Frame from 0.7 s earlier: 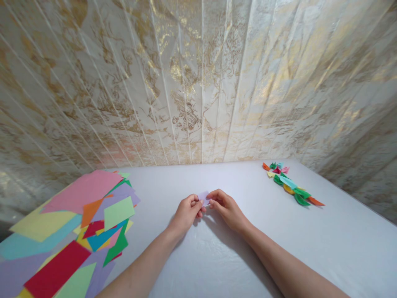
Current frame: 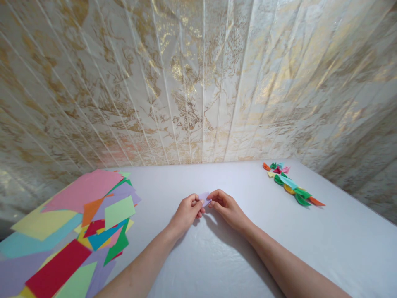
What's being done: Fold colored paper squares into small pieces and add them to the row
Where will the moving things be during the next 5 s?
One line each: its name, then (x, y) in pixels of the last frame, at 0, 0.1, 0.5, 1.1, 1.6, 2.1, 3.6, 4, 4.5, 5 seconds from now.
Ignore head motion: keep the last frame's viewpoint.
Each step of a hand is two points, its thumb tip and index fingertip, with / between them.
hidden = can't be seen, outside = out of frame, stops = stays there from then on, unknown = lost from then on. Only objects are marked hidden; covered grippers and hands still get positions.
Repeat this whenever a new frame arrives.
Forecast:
left hand: (206, 201)/(202, 206) (206, 200)/(202, 206) (209, 202)/(202, 207) (210, 206)/(204, 210) (212, 206)/(206, 212) (211, 207)/(206, 212) (209, 207)/(207, 212) (211, 206)/(207, 210) (203, 203)/(206, 199) (204, 203)/(206, 201)
right hand: (210, 202)/(208, 201) (210, 202)/(208, 201) (210, 201)/(211, 203) (212, 200)/(214, 203) (212, 201)/(214, 204) (212, 202)/(214, 204) (209, 199)/(214, 208) (209, 198)/(213, 207) (211, 201)/(215, 203) (212, 202)/(215, 203)

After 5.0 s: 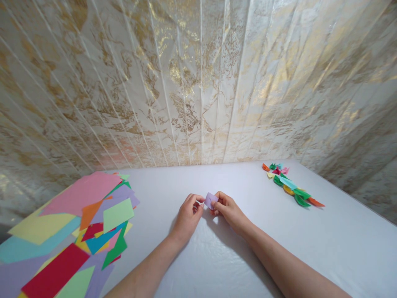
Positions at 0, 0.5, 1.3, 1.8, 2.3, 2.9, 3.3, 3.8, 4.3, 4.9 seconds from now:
small lavender folded paper: (210, 200) (210, 201) (210, 202) (209, 204) (207, 204) (207, 205) (207, 204) (207, 204) (207, 204) (201, 201)
left hand: (203, 205)/(205, 203) (200, 207)/(204, 203) (204, 207)/(210, 206) (206, 205)/(205, 209) (205, 205)/(202, 208) (205, 205)/(201, 207) (205, 204)/(201, 206) (206, 204)/(200, 206) (204, 206)/(201, 206) (200, 201)/(196, 202)
right hand: (211, 204)/(214, 205) (210, 204)/(214, 205) (208, 204)/(212, 206) (206, 208)/(210, 208) (205, 208)/(210, 210) (204, 208)/(209, 210) (205, 209)/(210, 210) (206, 208)/(210, 209) (205, 210)/(211, 213) (206, 213)/(208, 211)

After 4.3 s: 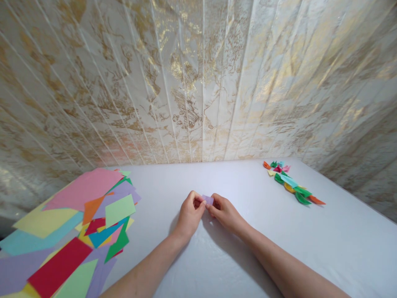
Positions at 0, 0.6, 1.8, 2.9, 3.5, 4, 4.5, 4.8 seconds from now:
right hand: (206, 206)/(212, 210) (207, 210)/(208, 207) (211, 206)/(210, 210) (208, 203)/(212, 208) (207, 201)/(211, 203) (206, 202)/(210, 205) (207, 202)/(208, 198) (213, 203)/(208, 196)

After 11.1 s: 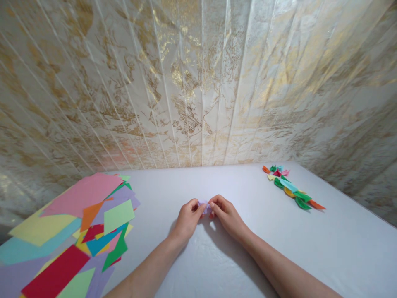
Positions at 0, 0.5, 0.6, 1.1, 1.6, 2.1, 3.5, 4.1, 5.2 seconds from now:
left hand: (207, 204)/(203, 212) (209, 204)/(203, 213) (209, 204)/(203, 212) (208, 203)/(205, 210) (210, 205)/(206, 212) (207, 207)/(206, 201) (207, 208)/(204, 208) stops

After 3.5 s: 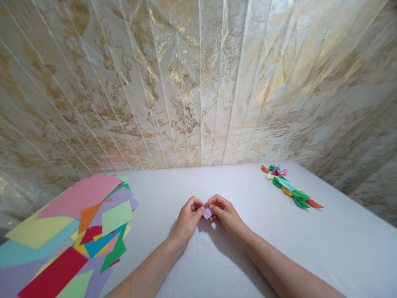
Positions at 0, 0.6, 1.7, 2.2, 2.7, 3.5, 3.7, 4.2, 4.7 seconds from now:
right hand: (208, 207)/(208, 207) (209, 207)/(209, 207) (210, 207)/(208, 207) (207, 205)/(210, 206) (208, 206)/(210, 209) (209, 204)/(210, 204) (206, 204)/(209, 205) (208, 202)/(211, 211) (212, 199)/(214, 211)

